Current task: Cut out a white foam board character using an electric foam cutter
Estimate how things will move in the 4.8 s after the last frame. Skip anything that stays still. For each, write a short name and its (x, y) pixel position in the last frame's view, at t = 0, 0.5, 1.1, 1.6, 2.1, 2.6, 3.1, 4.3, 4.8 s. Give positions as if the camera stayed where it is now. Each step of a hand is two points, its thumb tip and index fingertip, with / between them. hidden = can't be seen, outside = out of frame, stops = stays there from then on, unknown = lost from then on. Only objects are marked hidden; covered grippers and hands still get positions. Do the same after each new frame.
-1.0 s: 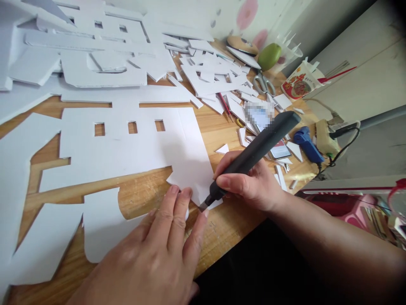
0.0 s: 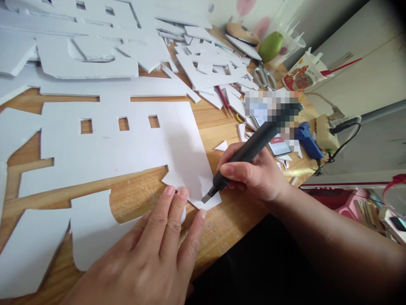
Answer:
black utility knife: (254, 147) (257, 139) (263, 133) (280, 144) (258, 156) (255, 157) (257, 153) (283, 215) (246, 249)
left hand: (198, 263)/(200, 213) (198, 265)/(201, 213) (189, 257)/(201, 213) (189, 262)/(200, 208) (192, 265)/(201, 208) (192, 269)/(203, 209) (191, 264)/(200, 210) (183, 253)/(198, 221) (183, 242)/(189, 217)
right hand: (216, 167)/(225, 174) (223, 158)/(228, 164) (231, 147)/(235, 154) (247, 148)/(251, 159) (215, 177)/(223, 179) (211, 180)/(218, 181) (210, 177)/(219, 179) (241, 213)/(222, 171) (221, 220)/(207, 208)

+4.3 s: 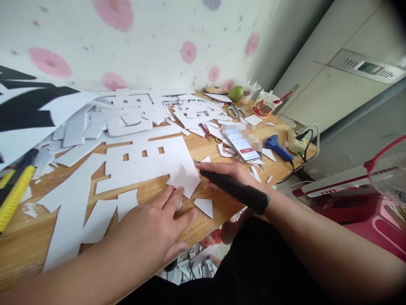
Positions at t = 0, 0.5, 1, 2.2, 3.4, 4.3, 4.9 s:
black utility knife: (232, 186) (226, 226) (265, 169) (215, 163) (221, 173) (225, 174) (232, 181)
left hand: (184, 237)/(193, 212) (183, 225)/(186, 207) (188, 225)/(186, 193) (188, 230)/(188, 192) (186, 229)/(187, 192) (185, 227)/(187, 192) (185, 225)/(188, 192)
right hand: (209, 188)/(196, 167) (207, 207)/(197, 199) (226, 166)/(229, 156) (186, 168)/(189, 163) (189, 174)/(194, 170) (193, 178)/(190, 172) (198, 182)/(197, 178)

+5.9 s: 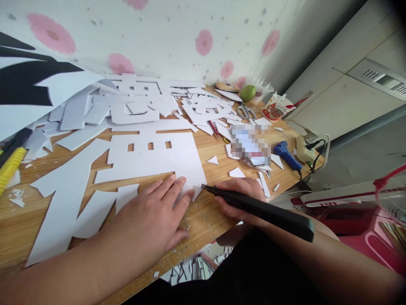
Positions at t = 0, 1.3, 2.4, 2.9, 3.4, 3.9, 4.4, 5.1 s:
black utility knife: (258, 208) (228, 177) (247, 195) (257, 210) (274, 190) (234, 197) (245, 168) (213, 143)
left hand: (186, 229)/(188, 196) (191, 234)/(193, 196) (188, 230)/(192, 196) (186, 228)/(189, 197) (187, 227)/(191, 198) (182, 218)/(191, 197) (182, 225)/(186, 210) (184, 230)/(190, 207)
right hand: (217, 203)/(212, 193) (195, 178)/(194, 168) (213, 195)/(207, 185) (220, 203)/(214, 196) (231, 188)/(232, 173) (205, 186)/(197, 165) (210, 178)/(210, 160) (184, 151)/(197, 159)

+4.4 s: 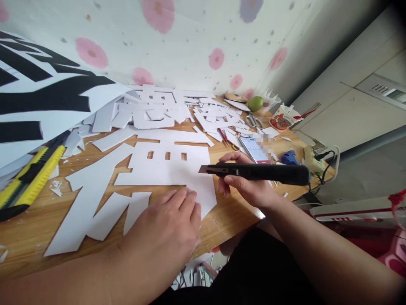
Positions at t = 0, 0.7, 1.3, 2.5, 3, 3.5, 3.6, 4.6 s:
black utility knife: (256, 172) (226, 148) (224, 152) (226, 153) (226, 153) (231, 157) (230, 159) (230, 167)
left hand: (193, 224)/(197, 210) (194, 229)/(200, 207) (195, 223)/(201, 207) (191, 229)/(200, 208) (191, 226)/(198, 209) (193, 224)/(198, 208) (194, 223)/(198, 207) (194, 216)/(199, 203)
right hand: (223, 179)/(222, 163) (199, 154)/(209, 162) (194, 162)/(203, 170) (196, 164)/(206, 172) (197, 163)/(208, 171) (206, 167)/(214, 171) (203, 170)/(210, 171) (201, 169)/(207, 159)

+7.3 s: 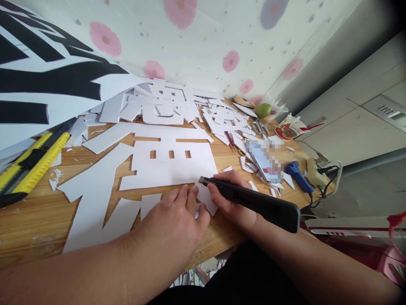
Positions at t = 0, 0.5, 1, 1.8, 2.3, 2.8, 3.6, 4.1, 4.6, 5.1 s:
black utility knife: (251, 200) (248, 205) (243, 223) (246, 168) (239, 158) (242, 161) (241, 163) (243, 163) (247, 162) (255, 162)
left hand: (196, 227)/(201, 205) (197, 223)/(200, 206) (198, 227)/(199, 209) (191, 224)/(197, 205) (192, 221)/(200, 201) (194, 217)/(200, 201) (194, 232)/(201, 201) (191, 228)/(200, 203) (188, 223)/(199, 204) (187, 224)/(200, 204)
right hand: (209, 186)/(214, 181) (208, 188)/(214, 188) (205, 196)/(216, 203) (219, 179)/(216, 168) (222, 165)/(216, 165) (213, 168)/(217, 171) (209, 171)/(213, 173) (213, 169)/(218, 173) (219, 170)/(223, 173) (227, 169)/(231, 173)

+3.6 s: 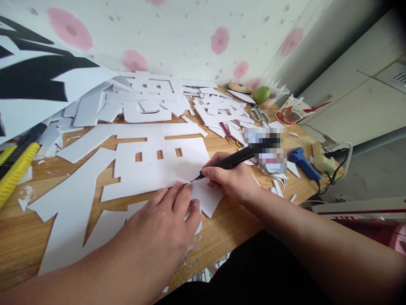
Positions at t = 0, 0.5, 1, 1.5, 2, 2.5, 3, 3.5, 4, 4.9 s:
black utility knife: (236, 158) (239, 158) (244, 156) (252, 155) (260, 156) (276, 153) (243, 162) (242, 164) (268, 157) (256, 173)
left hand: (192, 236)/(196, 203) (187, 233)/(195, 205) (184, 228)/(194, 206) (182, 229)/(196, 206) (182, 230)/(196, 206) (184, 228)/(195, 205) (191, 233)/(197, 206) (192, 232)/(196, 204) (188, 242)/(195, 206) (194, 230)/(198, 204)
right hand: (200, 171)/(206, 172) (205, 168)/(212, 171) (212, 168)/(217, 170) (221, 166)/(226, 169) (227, 166)/(233, 169) (242, 156)/(246, 161) (208, 167)/(216, 173) (204, 171)/(213, 174) (232, 163)/(240, 167) (215, 174)/(217, 165)

